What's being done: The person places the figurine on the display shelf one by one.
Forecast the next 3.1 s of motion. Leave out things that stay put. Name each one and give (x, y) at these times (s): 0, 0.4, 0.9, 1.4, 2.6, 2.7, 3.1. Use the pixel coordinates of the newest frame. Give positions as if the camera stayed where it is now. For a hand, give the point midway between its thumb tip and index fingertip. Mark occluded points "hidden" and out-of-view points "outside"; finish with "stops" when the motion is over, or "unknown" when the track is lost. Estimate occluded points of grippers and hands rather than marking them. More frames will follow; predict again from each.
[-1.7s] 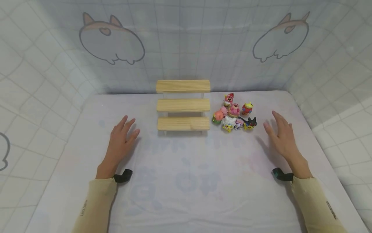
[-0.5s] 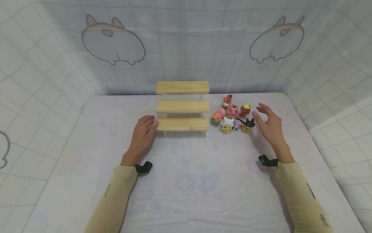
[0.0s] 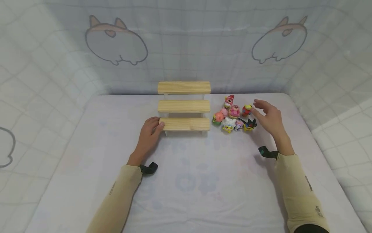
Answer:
yellow Pikachu figurine with black hood: (249, 125) (249, 125) (248, 125) (249, 125) (259, 115) (257, 113) (248, 105)
right hand: (249, 104) (254, 110) (250, 123) (247, 126) (254, 117) (253, 116) (244, 107)

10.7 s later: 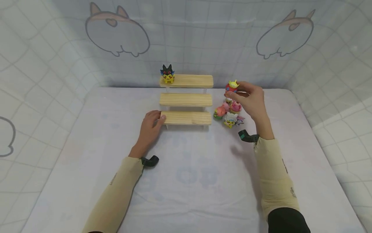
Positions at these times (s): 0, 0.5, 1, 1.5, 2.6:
green alien figurine in red outfit: (232, 87) (213, 79) (200, 70) (189, 72) (186, 72)
right hand: (227, 88) (208, 80) (193, 71) (183, 71) (181, 72)

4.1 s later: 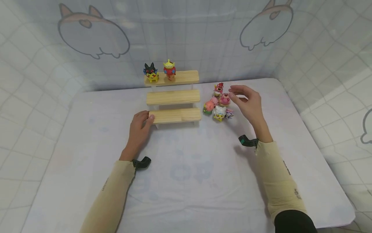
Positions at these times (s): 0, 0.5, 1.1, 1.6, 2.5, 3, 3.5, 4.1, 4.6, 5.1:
small pink and purple figurine: (229, 113) (229, 113) (230, 111) (235, 101) (208, 81) (194, 73) (191, 72) stops
right hand: (227, 91) (225, 109) (225, 112) (230, 100) (204, 79) (189, 69) (185, 69) (183, 70) (191, 69) (211, 72)

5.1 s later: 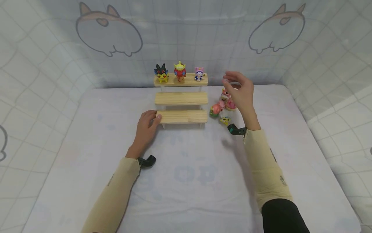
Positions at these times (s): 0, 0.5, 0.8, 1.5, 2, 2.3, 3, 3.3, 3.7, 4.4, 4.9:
pink bear cupcake figurine with cherry: (231, 105) (231, 105) (231, 105) (232, 103) (231, 103) (232, 103) (241, 101) (245, 98) (246, 95) (231, 94) (221, 98)
right hand: (221, 76) (234, 87) (233, 91) (230, 101) (228, 101) (228, 102) (238, 98) (242, 95) (243, 92) (229, 92) (216, 96)

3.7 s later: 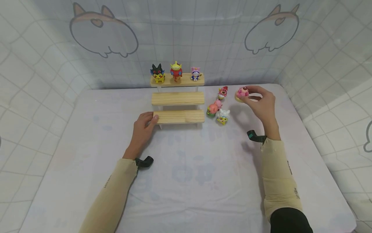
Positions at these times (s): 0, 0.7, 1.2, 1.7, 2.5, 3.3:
pink bear cupcake figurine with cherry: (242, 95) (227, 93) (217, 97) (198, 95) (164, 96) (160, 97)
right hand: (239, 91) (225, 91) (213, 96) (195, 93) (157, 94) (154, 95)

